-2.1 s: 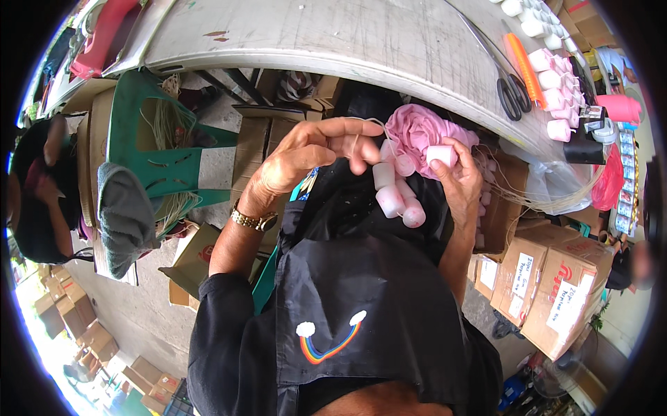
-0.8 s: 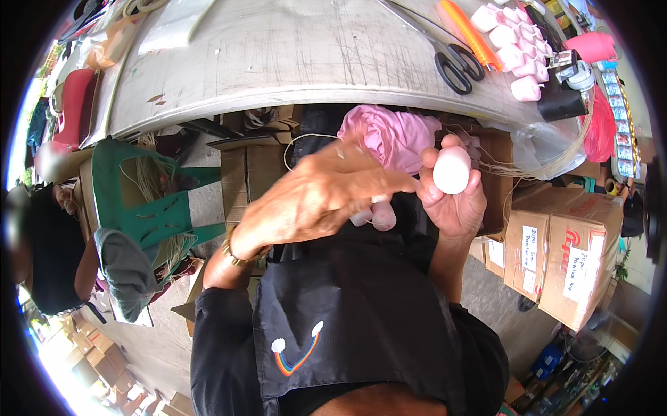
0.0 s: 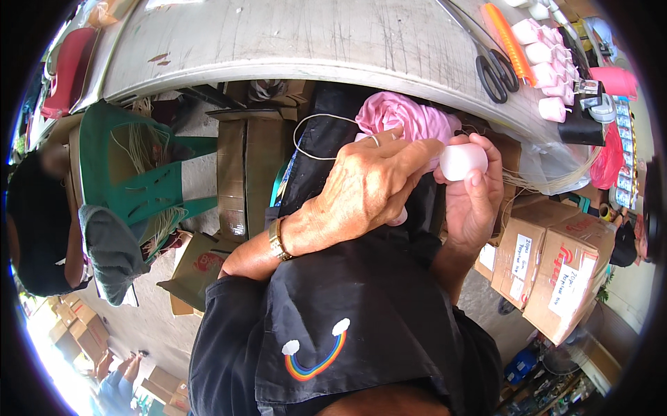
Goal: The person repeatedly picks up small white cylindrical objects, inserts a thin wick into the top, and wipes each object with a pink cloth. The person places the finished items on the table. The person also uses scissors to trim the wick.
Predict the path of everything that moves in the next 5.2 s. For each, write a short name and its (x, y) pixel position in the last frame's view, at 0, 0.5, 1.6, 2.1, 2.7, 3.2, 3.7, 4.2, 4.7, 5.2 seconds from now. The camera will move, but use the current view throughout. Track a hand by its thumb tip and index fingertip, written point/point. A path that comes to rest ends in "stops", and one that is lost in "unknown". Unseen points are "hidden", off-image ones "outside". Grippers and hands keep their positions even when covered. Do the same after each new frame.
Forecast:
pink cylindrical candle: (464, 161) (461, 160) (461, 159) (428, 153) (358, 141) (338, 129) (331, 134) (354, 130) stops
thin wick string: (296, 132) (296, 131) (291, 134) (287, 135) (280, 147) (285, 134) (385, 175) (375, 162) (381, 151) (378, 150)
left hand: (418, 167)/(429, 154) (422, 166)/(423, 156) (427, 172)/(431, 157) (400, 161)/(402, 137) (397, 161)/(379, 126) (377, 145)/(350, 92) (289, 106)/(357, 100) (304, 108)/(371, 100) (320, 118)/(366, 98) (318, 114)/(369, 100)
right hand: (474, 173)/(474, 134) (473, 171)/(474, 131) (472, 173)/(473, 129) (421, 160)/(443, 124) (370, 173)/(364, 121) (406, 155)/(401, 159) (394, 185)/(403, 185) (380, 164)/(391, 163) (390, 157)/(401, 155) (383, 153)/(393, 146)

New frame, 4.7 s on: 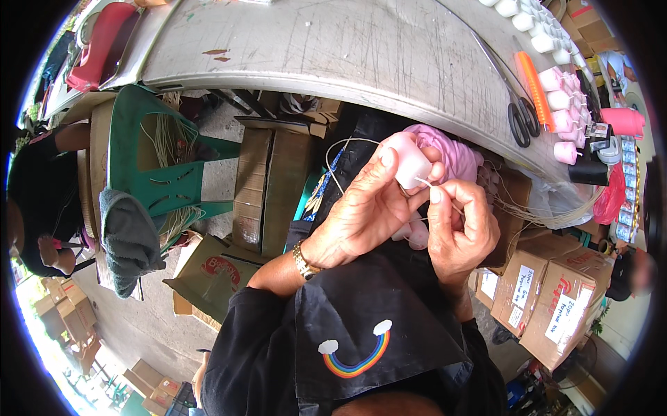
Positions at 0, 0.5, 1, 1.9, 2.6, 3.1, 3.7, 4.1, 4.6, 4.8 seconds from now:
thin wick string: (424, 182) (423, 181) (425, 180) (333, 149) (329, 158) (328, 158) (424, 179) (421, 181) (335, 148) (333, 147)
left hand: (381, 147)/(417, 133) (377, 141)/(418, 135) (385, 141)/(431, 138) (389, 165)/(408, 135) (394, 164)/(401, 137) (403, 166)/(407, 139) (403, 169)/(409, 134) (393, 157)/(415, 138) (408, 174)/(410, 138) (409, 174)/(413, 142)
right hand: (431, 188)/(442, 188) (427, 184)/(437, 179) (422, 184)/(434, 179) (422, 188)/(424, 177) (420, 186)/(422, 173) (423, 185)/(426, 178) stops

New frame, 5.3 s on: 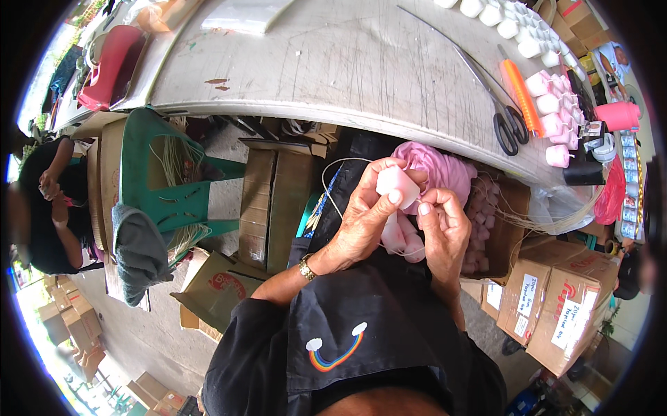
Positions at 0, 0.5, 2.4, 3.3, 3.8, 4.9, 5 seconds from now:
thin wick string: (327, 168) (327, 169) (498, 279) (471, 241) (503, 214) (448, 260) (448, 260)
pink cloth: (440, 168) (440, 168) (440, 168) (440, 168) (440, 168) (483, 188) (477, 192)
strung bunch of pink candles: (402, 236) (402, 236) (383, 198) (399, 221) stops
left hand: (396, 194)/(403, 159) (400, 195)/(404, 159) (431, 250)/(439, 246) (426, 222)/(427, 234) (352, 151)/(393, 162) (439, 164)/(444, 177) (442, 171)/(445, 181)

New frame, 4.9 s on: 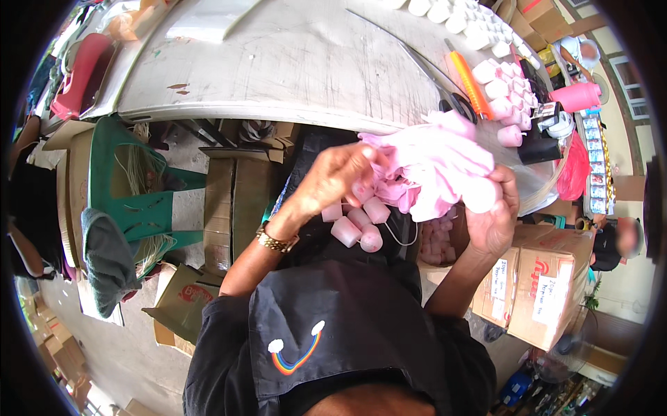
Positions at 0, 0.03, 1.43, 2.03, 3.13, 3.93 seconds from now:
pink cloth: (429, 166) (424, 170) (397, 195) (357, 188) (347, 198) (358, 199)
second pink cylindrical candle: (479, 194) (476, 194) (364, 197) hidden hidden hidden
left hand: (385, 149)/(394, 164) (390, 156)/(396, 168) (337, 188)/(368, 170) (353, 150)/(369, 179) (366, 204)/(368, 175) (360, 183)/(360, 205)
right hand: (499, 211)/(493, 168) (499, 212)/(492, 169) (465, 208)/(443, 192) (375, 169)/(386, 172) (363, 180)/(359, 170) (386, 152)/(381, 141)

